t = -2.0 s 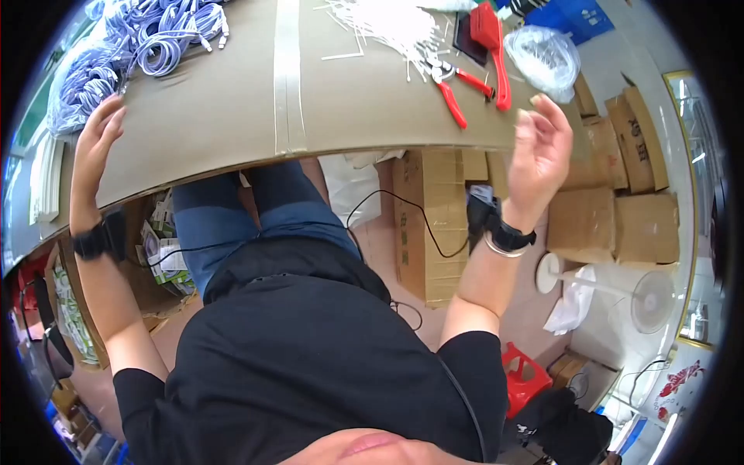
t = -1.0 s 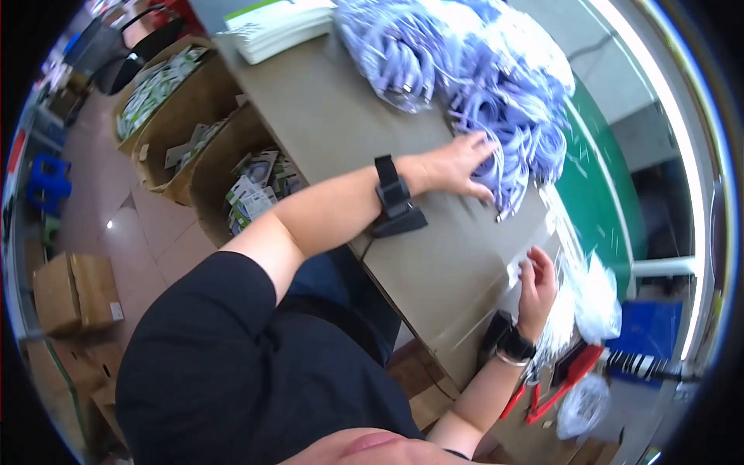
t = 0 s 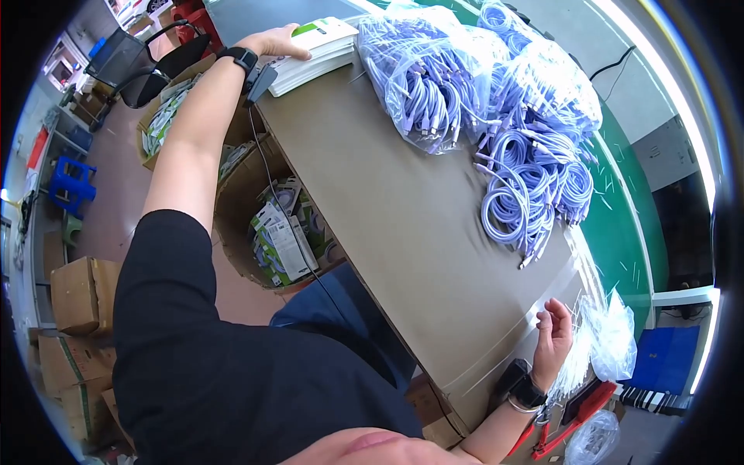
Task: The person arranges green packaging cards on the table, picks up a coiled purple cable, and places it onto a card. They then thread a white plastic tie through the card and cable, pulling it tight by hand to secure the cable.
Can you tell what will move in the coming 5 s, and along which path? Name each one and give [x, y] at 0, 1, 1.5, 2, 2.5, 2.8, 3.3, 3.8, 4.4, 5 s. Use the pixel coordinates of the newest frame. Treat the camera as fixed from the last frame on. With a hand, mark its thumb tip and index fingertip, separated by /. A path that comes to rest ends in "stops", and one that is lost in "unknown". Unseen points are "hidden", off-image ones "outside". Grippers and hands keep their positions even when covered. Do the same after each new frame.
bunch of green and white packaging cards: [312, 41] [419, 237] [425, 247] [428, 248] [432, 247] [444, 255] stops
green and white packaging card: hidden [438, 262] [478, 315] [487, 321] [485, 336] [479, 342] stops
coiled purple cable: [507, 212] [507, 212] [507, 212] [507, 212] [507, 212] [507, 212] [553, 183] [470, 264] [454, 226] [473, 264]
red hand brush: [584, 414] [584, 414] [584, 414] [584, 414] [584, 414] [584, 414] [584, 414] [586, 415] outside outside
left hand: [308, 59]/[298, 27] [417, 259]/[428, 191] [423, 297]/[460, 247] [429, 322]/[474, 282] [449, 361]/[496, 327] [487, 304]/[527, 280] [561, 170]/[569, 160] [485, 256]/[496, 237] [440, 222]/[464, 218] [469, 248]/[477, 244]
right hand: [546, 314]/[551, 302] [539, 319]/[549, 303] [426, 352]/[458, 311] [447, 356]/[473, 321] [551, 324]/[570, 299] [547, 315]/[561, 298] [549, 318]/[559, 307] [570, 429]/[574, 432] outside [563, 447]/[559, 455]

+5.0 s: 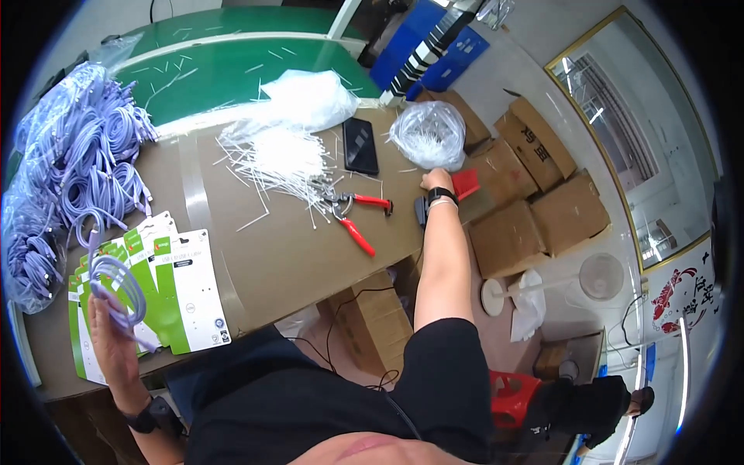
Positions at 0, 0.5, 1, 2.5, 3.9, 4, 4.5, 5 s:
coiled purple cable: [116, 288] [145, 258] [145, 263] [132, 262] [160, 320] [173, 316] [206, 287] [193, 286]
small tan cardboard piece: [432, 178] [436, 173] [488, 71] hidden hidden hidden hidden hidden
left hand: [94, 296]/[98, 284] [139, 274]/[143, 275] [140, 280]/[144, 281] [122, 286]/[127, 278] [115, 318]/[145, 339] [129, 305]/[157, 329] [187, 277]/[189, 255] [173, 274]/[171, 264]
right hand: [421, 174]/[432, 177] [433, 174]/[438, 180] [496, 68]/[494, 66] [219, 214]/[213, 199] [169, 289]/[146, 288] [178, 288]/[157, 285] [212, 254]/[197, 257] [228, 264]/[224, 257]

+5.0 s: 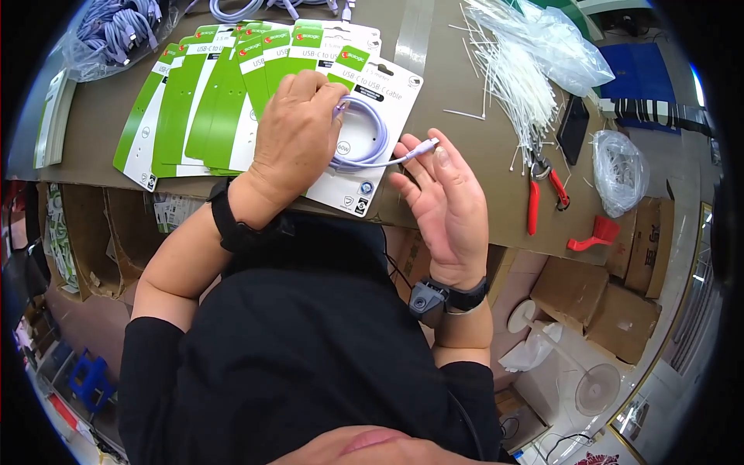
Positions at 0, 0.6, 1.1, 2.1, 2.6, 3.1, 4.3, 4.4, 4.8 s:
green and white packaging card: [358, 134] [367, 154] [373, 90] [281, 58] [279, 55] [272, 47] [316, 157] [321, 159] [326, 183]
coiled purple cable: [352, 133] [356, 155] [334, 95] [198, 65] [205, 84] [195, 87] [309, 142] [306, 142] [298, 170]
white plastic zip tie: hidden hidden hidden [499, 105] [293, 114] [299, 110] [322, 140] [334, 128] [375, 145]
left hand: [341, 106]/[348, 93] [355, 126]/[360, 101] [332, 142]/[351, 93] [214, 90]/[238, 59] [217, 106]/[246, 74] [212, 112]/[237, 76] [288, 176]/[312, 143] [283, 179]/[309, 153] [272, 204]/[291, 192]
right hand: [442, 150]/[422, 131] [373, 127]/[379, 106] [373, 86]/[378, 66] [494, 111]/[491, 104] [346, 161]/[355, 158] [351, 158]/[358, 153] [330, 156]/[354, 121] [327, 160]/[339, 130] [336, 156]/[333, 149]

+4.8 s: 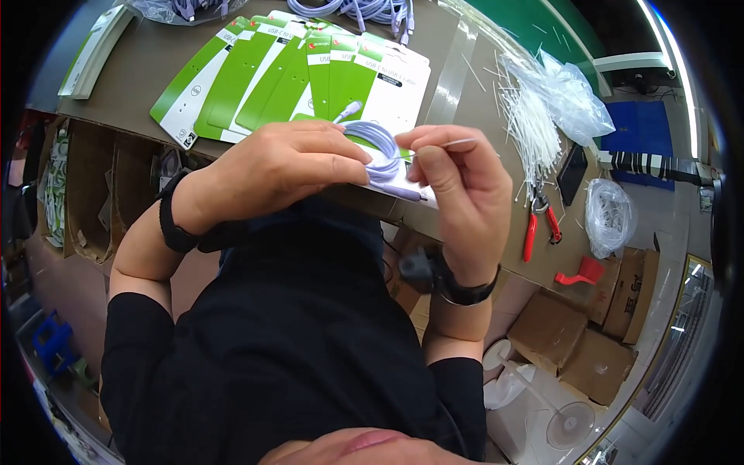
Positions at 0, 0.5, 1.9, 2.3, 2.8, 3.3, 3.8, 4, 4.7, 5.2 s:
green and white packaging card: [378, 174] [357, 160] [367, 162] [386, 176] [388, 177] [332, 170] [336, 164] [335, 166] [331, 161] [329, 162]
coiled purple cable: [367, 153] [352, 139] [353, 137] [367, 149] [369, 151] hidden hidden hidden hidden [288, 115]
white plastic zip tie: [448, 144] [375, 140] [358, 217] [370, 237] [372, 235] [396, 165] [366, 164] stops
left hand: [334, 179]/[358, 170] [330, 177]/[342, 168] [328, 160]/[344, 152] [336, 171]/[355, 161] [332, 164]/[338, 158] [377, 125]/[393, 101] [347, 158]/[354, 151] [348, 158]/[354, 152] [345, 156]/[352, 152] [348, 164]/[354, 163]
right hand: [417, 145]/[411, 141] [383, 152]/[389, 138] [361, 224]/[353, 220] [373, 246]/[362, 238] [381, 247]/[375, 239] [383, 171]/[387, 163] [381, 166]/[382, 159] [378, 177]/[383, 165] [377, 180]/[380, 163] [365, 174]/[370, 158]

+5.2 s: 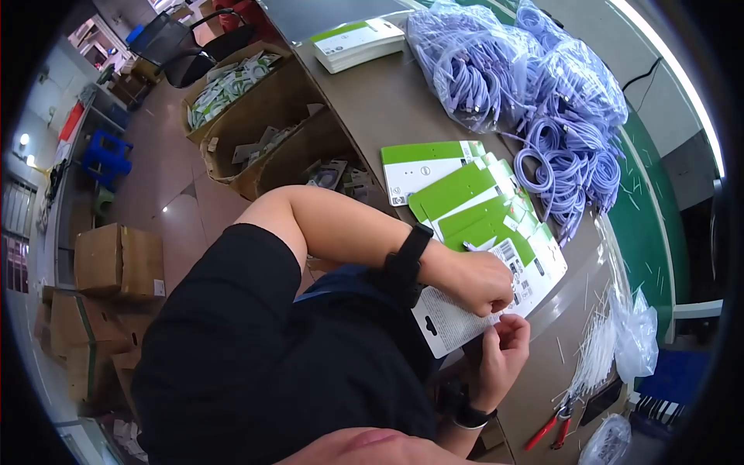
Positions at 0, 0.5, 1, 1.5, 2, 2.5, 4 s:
green and white packaging card: [474, 298] [474, 300] [470, 300] [474, 298] [487, 300] [487, 309] [489, 322]
white plastic zip tie: [496, 319] [492, 312] [493, 313] [504, 318] [515, 322] [514, 322] [503, 332]
left hand: [485, 308]/[488, 310] [483, 306]/[491, 303] [484, 301]/[488, 299] [492, 305]/[492, 299] [486, 305]/[507, 307] [496, 310]/[511, 312] [514, 297]/[503, 293]
right hand: [490, 322]/[500, 314] [489, 329]/[499, 319] [493, 326]/[501, 319] [497, 308]/[501, 309] [517, 328]/[522, 327] [516, 329]/[523, 325] [515, 359]/[526, 349]

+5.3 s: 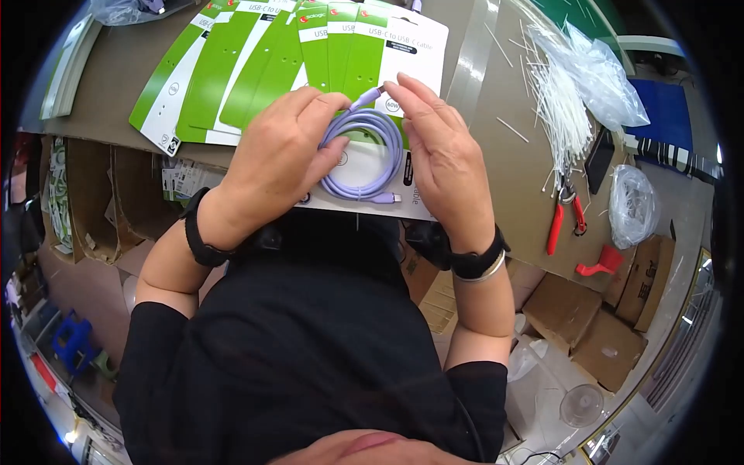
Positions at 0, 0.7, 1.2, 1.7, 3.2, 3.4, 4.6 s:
green and white packaging card: [355, 169] [338, 173] [343, 175] [346, 176] [339, 180] [339, 181] [328, 104]
coiled purple cable: [360, 155] [343, 167] [346, 170] [346, 169] [336, 183] [339, 182] [292, 119]
white plastic zip tie: [358, 192] [334, 204] [335, 205] [337, 204] [330, 210] [330, 204] [326, 158]
left hand: [339, 143]/[343, 110] [322, 149]/[335, 112] [319, 151]/[348, 122] [318, 151]/[352, 117] [315, 155]/[341, 120] [321, 169]/[333, 137] [258, 114]/[281, 74]
right hand: [414, 127]/[405, 89] [378, 117]/[374, 106] [391, 138]/[389, 125] [390, 146]/[390, 126] [363, 176]/[368, 155] [369, 182]/[374, 166] [536, 140]/[537, 139]

